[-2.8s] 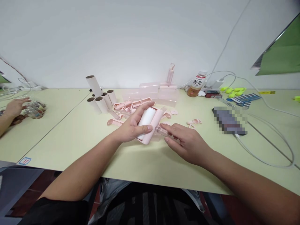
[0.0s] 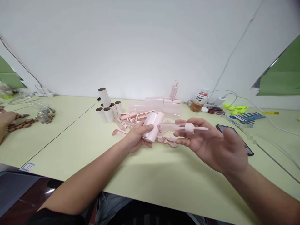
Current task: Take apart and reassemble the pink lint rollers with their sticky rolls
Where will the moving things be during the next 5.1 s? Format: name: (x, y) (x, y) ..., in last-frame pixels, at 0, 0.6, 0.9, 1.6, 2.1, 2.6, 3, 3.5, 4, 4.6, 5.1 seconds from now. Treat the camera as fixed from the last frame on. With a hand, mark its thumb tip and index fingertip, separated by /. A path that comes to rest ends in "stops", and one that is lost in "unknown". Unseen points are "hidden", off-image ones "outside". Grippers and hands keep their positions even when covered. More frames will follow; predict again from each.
pink lint roller with clear handle: (156, 127) (180, 88) (175, 95) (173, 97) stops
translucent pink roller cover: (151, 126) (177, 92) (173, 100) stops
white sticky roll: (104, 97) (104, 97) (104, 97) (104, 97) (104, 97) (104, 97) (104, 97) (104, 97) (104, 97) (105, 99) (175, 134)
pink roller housing: (120, 133) (120, 133) (120, 133) (120, 133) (120, 133) (120, 133) (120, 133) (132, 136) (134, 134) (136, 132) (136, 132)
small pink heart-loop tips: (197, 139) (197, 139) (197, 139) (197, 139) (197, 139) (197, 139) hidden hidden hidden (182, 135) (182, 135)
left hand: (155, 126)/(156, 124) (152, 120)/(159, 123) (166, 143)/(167, 142) (166, 145)/(167, 143) (166, 148)/(166, 146) (166, 152)/(167, 149) (155, 144)/(158, 139) (127, 143)/(135, 133) (143, 141)/(147, 136) (112, 90)/(103, 87) (168, 133)/(162, 123)
right hand: (203, 122)/(184, 124) (190, 71)/(194, 72) (175, 90)/(177, 91) (173, 94)/(175, 94) (183, 98)/(184, 98) (198, 134)/(197, 132) (176, 138)/(179, 128) (169, 133)/(171, 123) (170, 135)/(170, 124) (177, 137)/(175, 129) (170, 140)/(169, 129)

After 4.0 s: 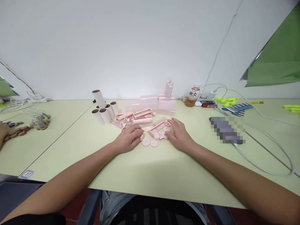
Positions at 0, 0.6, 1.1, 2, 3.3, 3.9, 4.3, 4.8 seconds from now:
white sticky roll: (99, 99) (99, 101) (168, 129) (176, 128) (165, 141) (172, 142) (173, 137) (171, 132)
round pink end cap: (154, 142) (154, 142) (154, 142) hidden (154, 136) hidden hidden hidden
round pink end cap: (146, 142) (146, 142) (146, 142) hidden hidden hidden (154, 142) (157, 130)
left hand: (141, 140)/(145, 134) (107, 91)/(98, 89) (163, 129)/(157, 120) (159, 134)/(163, 128) (155, 128)/(159, 125) (149, 142)/(149, 138) (156, 144)/(155, 140) (158, 130)/(156, 126)
right hand: (167, 131)/(166, 121) (172, 133)/(170, 125) (166, 136)/(165, 125) (173, 134)/(172, 125) (163, 148)/(160, 138) (167, 142)/(167, 128) (172, 131)/(179, 126) (177, 131)/(173, 127)

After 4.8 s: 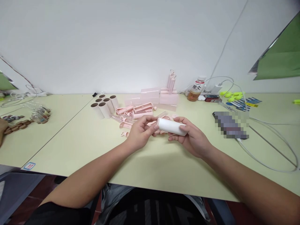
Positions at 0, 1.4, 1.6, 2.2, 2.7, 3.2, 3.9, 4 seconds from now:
white sticky roll: (172, 127) (168, 135) (165, 138) (169, 144) (164, 145) (167, 148) stops
pink roller housing: (127, 125) (146, 121) (156, 125) (163, 132) (161, 142) (159, 151) stops
round pink end cap: (158, 124) (152, 142) hidden hidden hidden hidden hidden hidden
left hand: (159, 125)/(157, 120) (147, 113)/(145, 116) (158, 120)/(156, 124) (167, 130)/(167, 115) (168, 132)/(172, 124) (172, 132)/(173, 124) (168, 134)/(171, 132) (168, 136)/(172, 133)
right hand: (179, 125)/(174, 121) (179, 123)/(158, 135) (172, 123)/(154, 139) (173, 128)/(159, 134) (167, 126)/(153, 140) (168, 127)/(154, 137) (168, 127)/(157, 144) (167, 128)/(157, 144)

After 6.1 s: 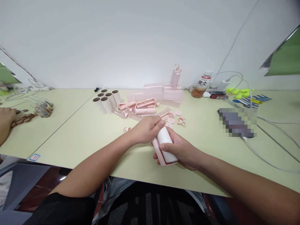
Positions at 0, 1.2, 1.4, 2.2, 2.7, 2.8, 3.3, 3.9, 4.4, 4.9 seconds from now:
white sticky roll: (167, 145) (188, 133) (190, 133) stops
pink roller housing: (159, 151) (190, 139) (191, 137) (189, 136) stops
pink handle tip with heart loop: (127, 129) (127, 129) (127, 129) (127, 129) hidden hidden hidden (141, 131) (158, 128) (157, 130)
left hand: (167, 121)/(159, 131) (134, 129)/(133, 124) (133, 132)/(135, 126) (133, 112)/(134, 111) (133, 120)/(139, 118) (133, 121)/(138, 118) (134, 124)/(138, 120) (137, 133)/(140, 132) (155, 134)/(155, 131) (156, 138)/(156, 135)
right hand: (157, 146)/(156, 133) (183, 133)/(175, 127) (184, 129)/(178, 124) (183, 118)/(180, 116) (183, 119)/(179, 117) (183, 119)/(180, 117) (181, 122)/(177, 120) (178, 125)/(174, 123) (170, 131)/(165, 123) (168, 134)/(163, 128)

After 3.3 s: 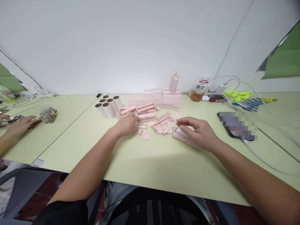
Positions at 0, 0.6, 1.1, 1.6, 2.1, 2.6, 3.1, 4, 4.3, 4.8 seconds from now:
white sticky roll: (187, 134) (187, 134) (187, 134) (187, 134) (187, 134) (187, 134) (187, 134) (186, 133) (186, 133) (201, 129)
pink roller housing: (187, 139) (187, 139) (187, 139) (187, 139) (187, 139) (187, 139) (187, 139) (185, 139) (185, 139) (190, 131)
pink handle tip with heart loop: hidden (141, 135) (157, 132) (156, 134) (160, 138) (161, 144) (160, 148) hidden hidden hidden
clear roller handle: hidden hidden (167, 130) (166, 132) (167, 142) (167, 146) (167, 149) (171, 136) (166, 132) (168, 134)
left hand: (135, 128)/(139, 125) (138, 137)/(141, 136) (156, 138)/(155, 135) (157, 142)/(156, 138) (162, 142)/(155, 142) (164, 147)/(153, 149) (164, 150)/(155, 153) (166, 141)/(165, 134) (162, 134)/(164, 135) (162, 132)/(165, 140)
right hand: (181, 126)/(176, 124) (178, 129)/(174, 127) (170, 135)/(165, 127) (168, 138)/(164, 132) (166, 146)/(163, 142) (166, 151)/(169, 152) (165, 153)/(171, 154) (174, 137)/(169, 131) (181, 136)/(178, 122) (188, 120)/(186, 122)

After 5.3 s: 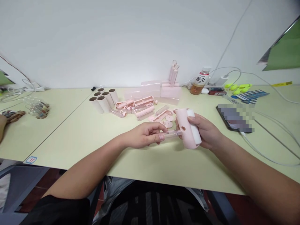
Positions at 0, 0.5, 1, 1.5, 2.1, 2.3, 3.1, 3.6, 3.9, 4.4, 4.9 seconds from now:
white sticky roll: (194, 128) (191, 129) (190, 129) (187, 131) (185, 112) (174, 107) (192, 99) (186, 101) (181, 104) (170, 110) (163, 115)
pink roller housing: (185, 129) (182, 129) (181, 130) (178, 132) (179, 121) (174, 117) (193, 108) (187, 110) (183, 111) (173, 116) (168, 122)
pink handle tip with heart loop: hidden hidden hidden hidden hidden (168, 154) (192, 139) (191, 140) (191, 140) hidden hidden
clear roller handle: (171, 134) (170, 134) (169, 134) (166, 136) (168, 126) (171, 133) (191, 124) (189, 122) (186, 126) (180, 129) (180, 133)
translucent pink roller cover: hidden hidden hidden hidden hidden (150, 87) (150, 87) (150, 87) (150, 87) (151, 84) (162, 104)
left hand: (166, 138)/(167, 135) (166, 143)/(165, 137) (165, 138)/(163, 144) (166, 138)/(160, 145) (168, 131)/(169, 134) (174, 132)/(173, 136) (154, 130)/(156, 124) (141, 112)/(142, 114) (140, 91)/(139, 84) (149, 84)/(147, 77) (152, 106)/(152, 103)
right hand: (184, 117)/(180, 120) (182, 120)/(177, 117) (180, 124)/(175, 113) (176, 127)/(175, 115) (215, 101)/(182, 106) (177, 129)/(168, 130) (186, 111)/(186, 118) (180, 116)/(183, 119) (177, 117)/(180, 121) (172, 122)/(173, 125) (167, 125)/(164, 126)

